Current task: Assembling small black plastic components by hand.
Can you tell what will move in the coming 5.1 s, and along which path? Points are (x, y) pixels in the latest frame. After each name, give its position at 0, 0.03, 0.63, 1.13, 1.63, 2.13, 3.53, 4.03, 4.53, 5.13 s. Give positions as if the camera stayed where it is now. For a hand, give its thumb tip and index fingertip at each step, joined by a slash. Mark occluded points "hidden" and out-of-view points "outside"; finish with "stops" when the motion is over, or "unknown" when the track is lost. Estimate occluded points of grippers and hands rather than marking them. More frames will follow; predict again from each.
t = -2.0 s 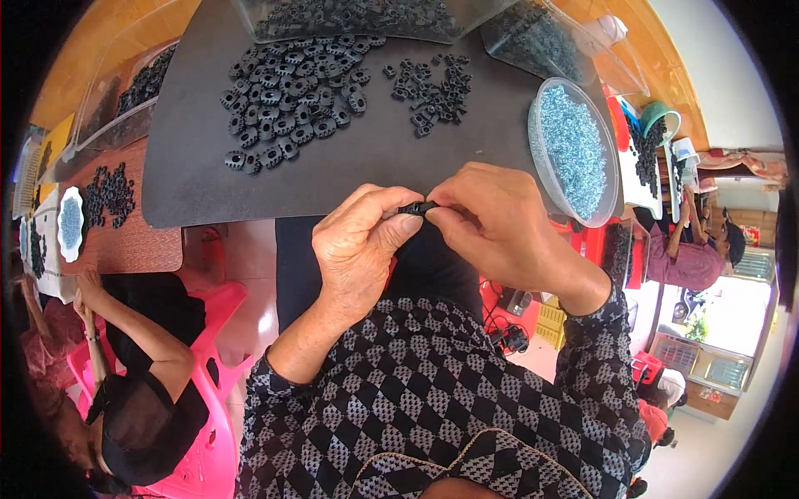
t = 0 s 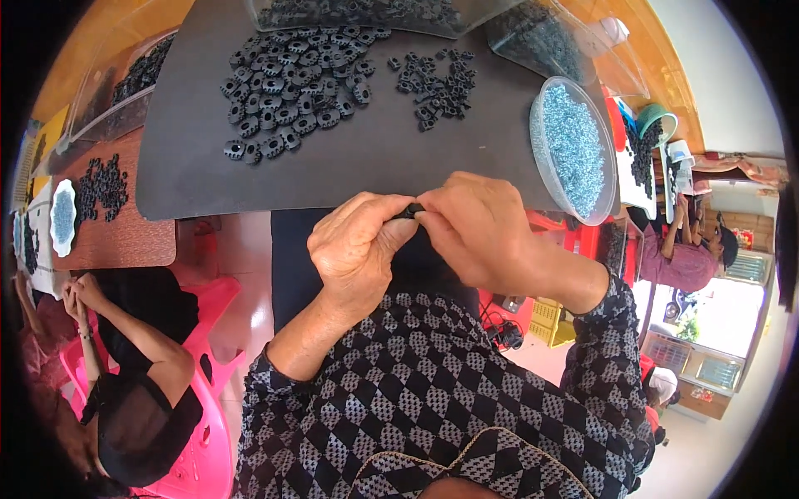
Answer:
black plastic cord lock: (412, 210) (412, 208) (410, 213) (409, 209) (412, 199) (421, 195) (611, 24) hidden hidden hidden
left hand: (418, 222)/(408, 203) (417, 221)/(407, 203) (417, 222)/(405, 204) (409, 217)/(405, 200) (414, 207)/(412, 191) (408, 192)/(413, 185) unknown
right hand: (428, 227)/(440, 222) (427, 226)/(439, 221) (425, 227)/(431, 216) (436, 235)/(423, 199) (419, 219)/(424, 176) (420, 213)/(430, 179) (605, 32)/(611, 24) (569, 81)/(569, 66) (463, 109)/(459, 97) (476, 129)/(475, 115)

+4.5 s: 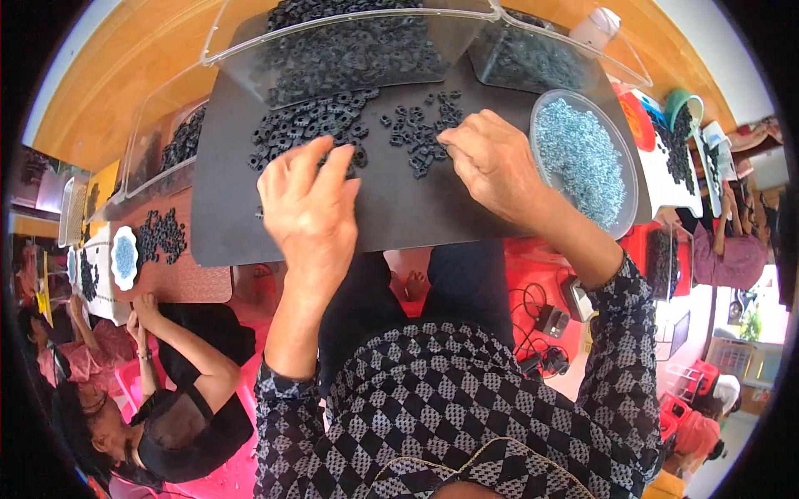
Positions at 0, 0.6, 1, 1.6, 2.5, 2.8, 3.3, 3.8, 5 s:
black oval plastic housing: hidden hidden (419, 192) (419, 206) (412, 211) (415, 212) (438, 224) (434, 222) (413, 210)
small metal spring: hidden hidden hidden hidden hidden (554, 187) (450, 221) hidden (416, 208)
left hand: (345, 186)/(344, 152) (374, 169)/(370, 158) (412, 192)/(415, 186) (422, 213)/(417, 198) (413, 216)/(410, 203) (416, 219)/(413, 202) (439, 231)/(436, 215) (439, 232)/(434, 216) (416, 219)/(413, 201)
right hand: (456, 148)/(447, 138) (469, 165)/(461, 153) (439, 201)/(440, 185) (550, 189)/(551, 186) (561, 204)/(565, 202) (560, 193)/(562, 189) (459, 230)/(462, 232) (445, 218)/(453, 226) (446, 182)/(438, 179)

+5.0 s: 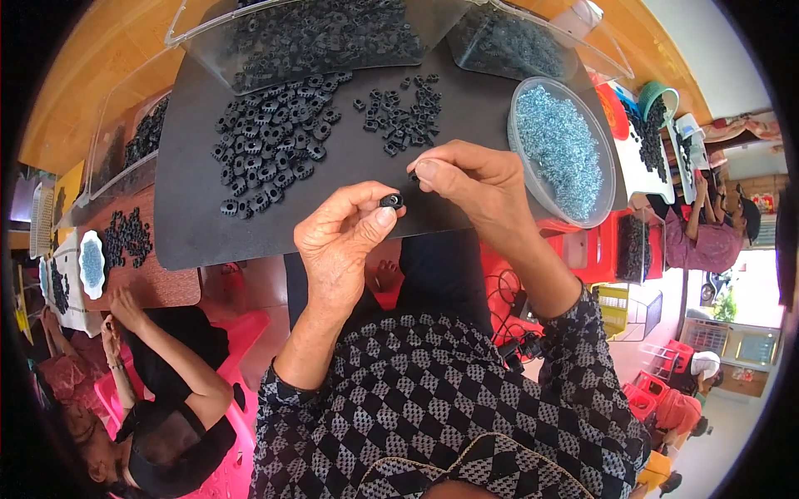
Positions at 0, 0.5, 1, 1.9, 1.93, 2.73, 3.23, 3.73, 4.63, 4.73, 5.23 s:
black oval plastic housing: (391, 201) (401, 205) (402, 211) (406, 225) (406, 226) (410, 235) (411, 244) (409, 240) stops
small black plastic plunger: (415, 175) (410, 198) (410, 208) (420, 219) (421, 220) (425, 231) (423, 242) (422, 237) stops
left hand: (394, 211)/(390, 191) (404, 215)/(399, 192) (406, 218)/(399, 197) (411, 231)/(404, 215) (412, 233)/(405, 216) (417, 242)/(408, 225) (421, 249)/(410, 235) (415, 247)/(406, 232) stops
right hand: (426, 171)/(416, 168) (422, 193)/(412, 188) (418, 203)/(423, 196) (430, 223)/(431, 212) (431, 226)/(433, 213) (432, 239)/(434, 225) (435, 252)/(449, 246) (430, 252)/(443, 243) (430, 244)/(447, 239) (427, 243)/(443, 238) (426, 244)/(439, 237)

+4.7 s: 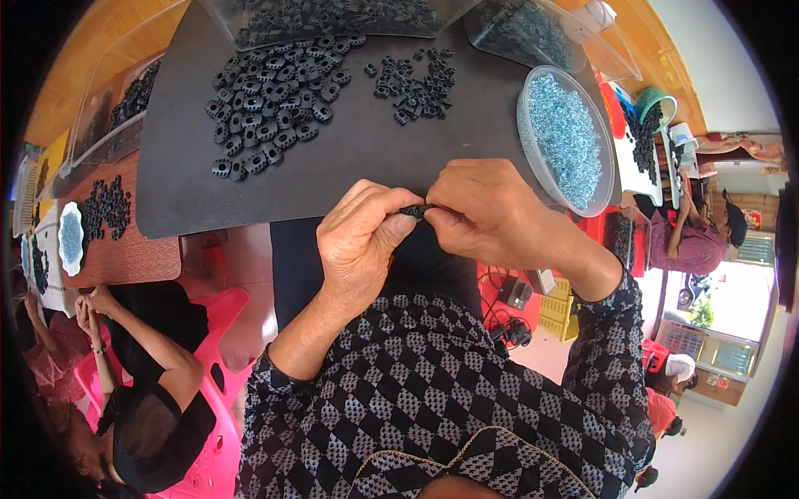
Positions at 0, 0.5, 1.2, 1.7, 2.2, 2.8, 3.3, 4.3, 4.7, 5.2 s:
black oval plastic housing: (413, 211) (411, 212) (414, 202) (407, 200) (398, 186) (415, 177) (414, 188) outside hidden hidden
small black plastic plunger: (426, 208) (424, 208) hidden hidden (410, 178) hidden hidden hidden hidden hidden
left hand: (418, 219)/(413, 201) (422, 220)/(412, 203) (418, 210)/(413, 194) (412, 204)/(405, 190) (400, 194)/(398, 177) (408, 178)/(413, 166) (409, 185)/(416, 180) (377, 88)/(388, 83) (286, 83)/(294, 62) (348, 150)/(352, 130)
right hand: (436, 218)/(453, 214) (433, 219)/(447, 212) (435, 225)/(439, 211) (432, 229)/(431, 209) (425, 211)/(423, 171) (428, 193)/(421, 148) (415, 204)/(419, 171) outside (520, 11)/(516, 3) (353, 82)/(352, 72)

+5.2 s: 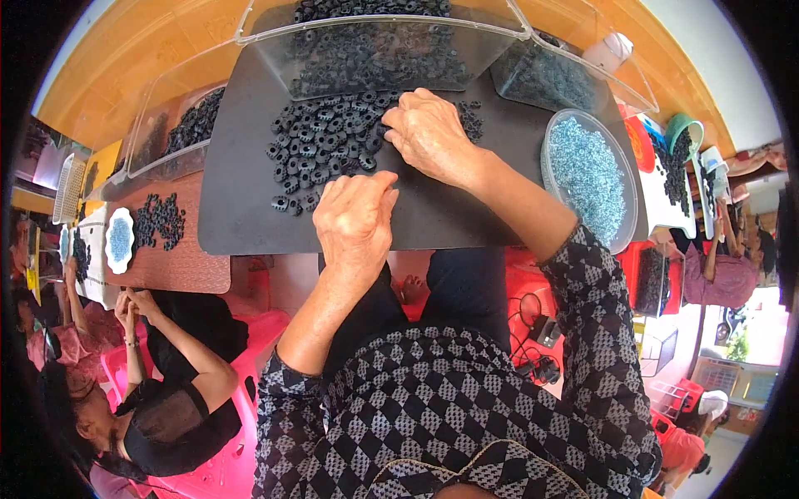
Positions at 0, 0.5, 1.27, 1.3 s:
black oval plastic housing: (383, 130) (411, 184) (423, 208) (422, 208)
left hand: (388, 194)/(390, 178) (412, 201)/(401, 166) (425, 218)/(418, 203) (426, 217)/(419, 203)
right hand: (393, 132)/(392, 123) (427, 189)/(421, 179) (483, 175)/(487, 165) (482, 172)/(486, 162)

